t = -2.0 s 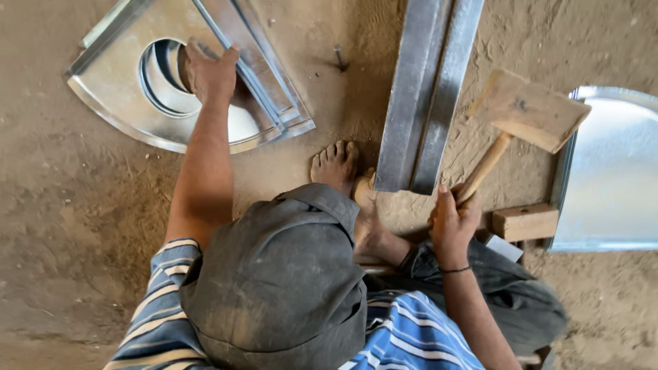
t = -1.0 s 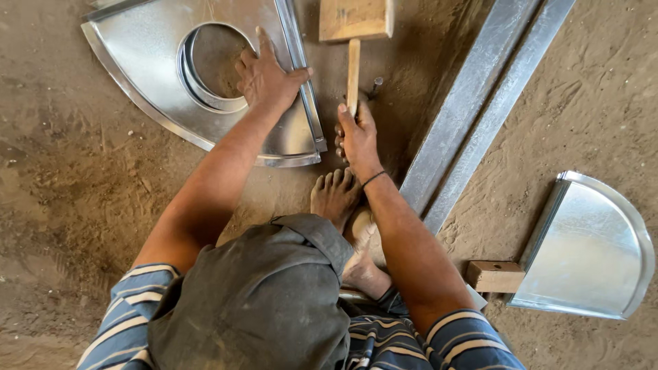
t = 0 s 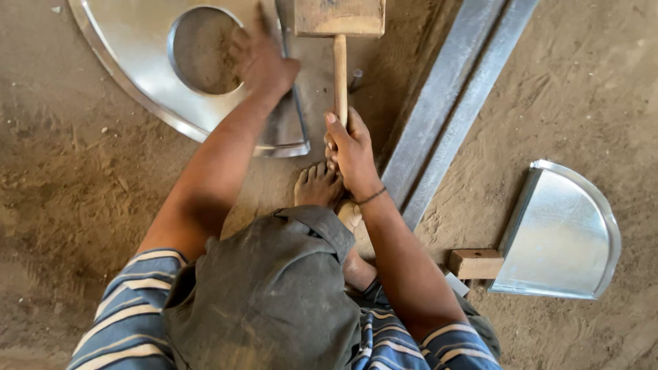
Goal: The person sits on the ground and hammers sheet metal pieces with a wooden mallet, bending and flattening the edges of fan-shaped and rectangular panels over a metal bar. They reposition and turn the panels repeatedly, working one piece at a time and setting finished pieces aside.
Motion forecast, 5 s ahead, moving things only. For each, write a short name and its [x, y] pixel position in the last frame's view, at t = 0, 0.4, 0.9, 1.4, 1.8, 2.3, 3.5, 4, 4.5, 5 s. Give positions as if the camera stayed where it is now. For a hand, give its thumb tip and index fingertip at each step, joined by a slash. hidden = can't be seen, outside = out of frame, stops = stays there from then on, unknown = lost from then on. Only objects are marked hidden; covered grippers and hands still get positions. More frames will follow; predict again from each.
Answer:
wooden mallet: [340, 39] [414, 86] [520, 159] [546, 201] [576, 199] [490, 203] [452, 217] stops
stack of fan-shaped metal panels with round hole: [204, 57] [205, 85] [385, 85] [399, 89] [392, 75] [402, 75] [228, 138] [201, 83] stops
solid fan-shaped metal panel: [558, 234] [558, 234] [558, 234] [558, 234] [558, 234] [558, 234] [558, 234] [574, 243] [579, 244] [638, 197]
left hand: [296, 65]/outside [280, 109]/[251, 43] [428, 168]/[462, 119] [421, 188]/[463, 153] [382, 178]/[426, 162] [385, 178]/[433, 164] [279, 137]/[274, 100] [332, 98]/[320, 52] [422, 169]/[435, 126] [436, 163]/[437, 126]
right hand: [329, 116]/[329, 123] [386, 168]/[383, 168] [464, 209]/[456, 214] [495, 224]/[483, 230] [512, 240]/[513, 248] [464, 264]/[469, 266] [564, 248]/[568, 248] [556, 250]/[552, 250] [558, 256]/[555, 251] [638, 241]/[638, 265]

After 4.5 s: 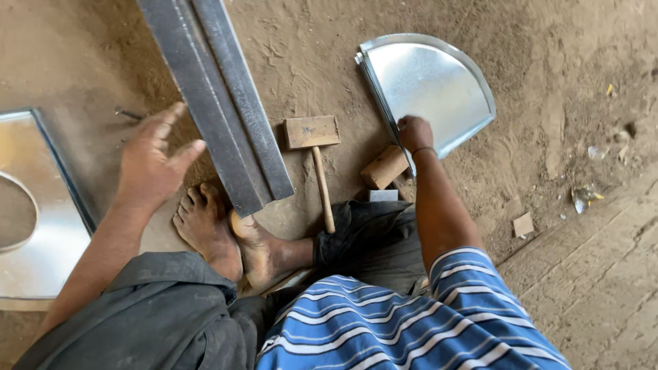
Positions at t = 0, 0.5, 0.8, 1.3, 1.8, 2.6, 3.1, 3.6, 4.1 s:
wooden mallet: [316, 150] [316, 150] [316, 150] [318, 161] [409, 120] [302, 139] [281, 118] [259, 138] [286, 129]
solid fan-shaped metal panel: [429, 92] [423, 30] [245, 67] [221, 104] [243, 109] [233, 109] [233, 106] [238, 102] [241, 107]
left hand: [200, 145]/[181, 108] [202, 134]/[190, 106] [27, 46]/[67, 19] [170, 110]/[114, 50] [185, 107]/[134, 80] [179, 108]/[127, 84] [183, 113]/[139, 92] [182, 110]/[136, 89] [182, 112]/[140, 100]
right hand: [396, 117]/[394, 115] [417, 68]/[430, 84] [280, 144]/[286, 142] [308, 184]/[320, 171] [353, 181]/[355, 177] [290, 212]/[292, 218] [295, 187]/[294, 201] [286, 194]/[293, 200] [293, 193]/[299, 178]

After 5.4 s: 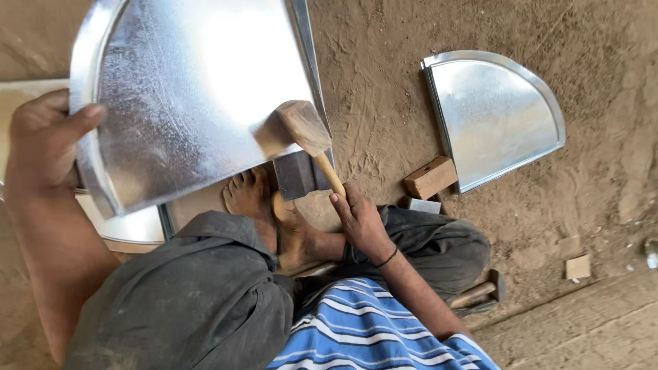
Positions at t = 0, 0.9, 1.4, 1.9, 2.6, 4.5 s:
wooden mallet: [314, 146] [326, 148] [327, 106] outside [355, 34] [397, 193]
solid fan-shaped metal panel: [195, 92] [289, 183] [279, 154] [278, 155] [282, 147] [318, 165]
left hand: [96, 106]/[103, 106] [254, 100]/[246, 108] [232, 33]/[226, 74] [260, 44]/[227, 76] [265, 45]/[219, 61] [325, 61]/[292, 85]
right hand: [333, 197]/[340, 195] [339, 206]/[344, 216] [336, 171]/[345, 175] [332, 63]/[326, 81] [354, 115]/[340, 135] [383, 238]/[373, 242]

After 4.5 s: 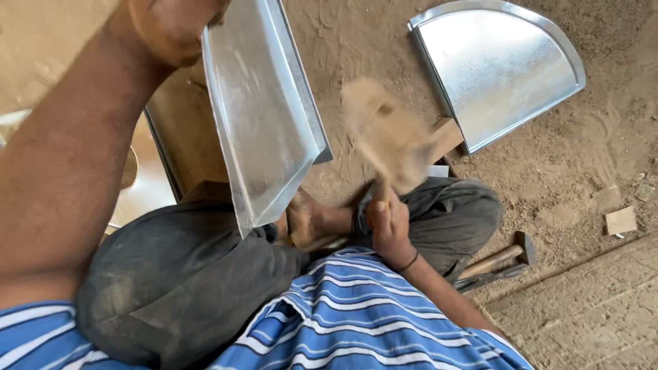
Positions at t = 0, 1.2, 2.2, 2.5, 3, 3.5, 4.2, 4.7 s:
wooden mallet: [386, 149] outside [301, 35] [324, 111] [338, 145] [327, 101] [301, 86] [293, 24]
solid fan-shaped metal panel: [259, 103] [266, 81] [278, 84] [294, 92] [291, 96] [248, 67] [224, 26] [228, 18]
left hand: outside/[222, 31] outside/[210, 7] outside outside/[230, 1] outside/[233, 2] [166, 21]/[173, 12] [275, 131]/[261, 109] [279, 117]/[240, 86]
right hand: [375, 194]/[369, 201] [329, 63]/[323, 79] [325, 106]/[338, 103] [348, 171]/[352, 170] [361, 195]/[366, 199] [349, 167]/[351, 180] [322, 149]/[328, 152] [324, 109]/[320, 122]

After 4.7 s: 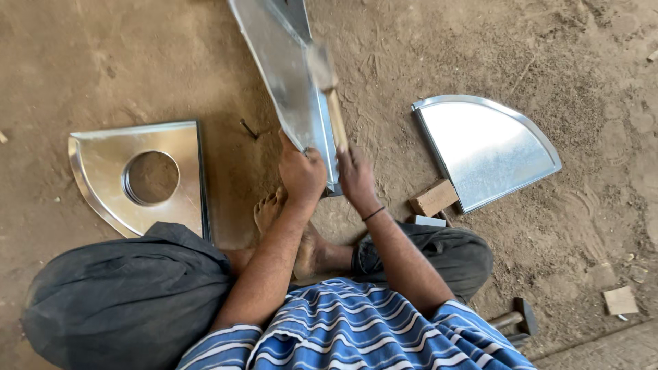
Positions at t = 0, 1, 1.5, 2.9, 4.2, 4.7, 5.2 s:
wooden mallet: [329, 87] [402, 77] [354, 99] [372, 175] [350, 72] [327, 61] [359, 112]
solid fan-shaped metal panel: [288, 77] [298, 81] [299, 77] [309, 106] [308, 83] [307, 73] [310, 89]
left hand: [308, 146]/[285, 121] [315, 152]/[293, 122] [315, 142]/[289, 114] [311, 138]/[284, 115] [325, 152]/[304, 122] stops
right hand: [342, 146]/[338, 157] [374, 126]/[360, 137] [359, 162]/[354, 174] [375, 229]/[369, 243] [350, 114]/[348, 122] [336, 114]/[342, 123] [360, 169]/[357, 176]

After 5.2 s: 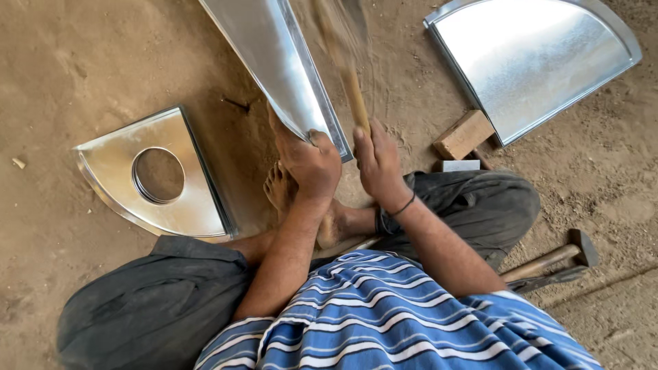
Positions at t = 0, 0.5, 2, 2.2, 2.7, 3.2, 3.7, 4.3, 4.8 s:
wooden mallet: [347, 62] [355, 118] [336, 135] [323, 131] outside [351, 30] [397, 34] [429, 55] [393, 113]
solid fan-shaped metal panel: [272, 57] [280, 66] [212, 86] [224, 83] [249, 88] [244, 96] [243, 89] [241, 79] [232, 70]
left hand: [311, 130]/[276, 103] [313, 134]/[271, 104] [140, 102]/[122, 96] [175, 97]/[161, 107] [191, 87]/[166, 96] [186, 89]/[153, 104] [172, 73]/[148, 83] [172, 64]/[147, 78] [175, 69]/[156, 84]
right hand: [362, 135]/[361, 142] [377, 184]/[380, 192] [371, 192]/[376, 187] [365, 176]/[374, 167] [391, 34]/[395, 51] [351, 59]/[352, 63] [371, 76]/[376, 71] [393, 125]/[401, 126] [396, 172]/[401, 165]

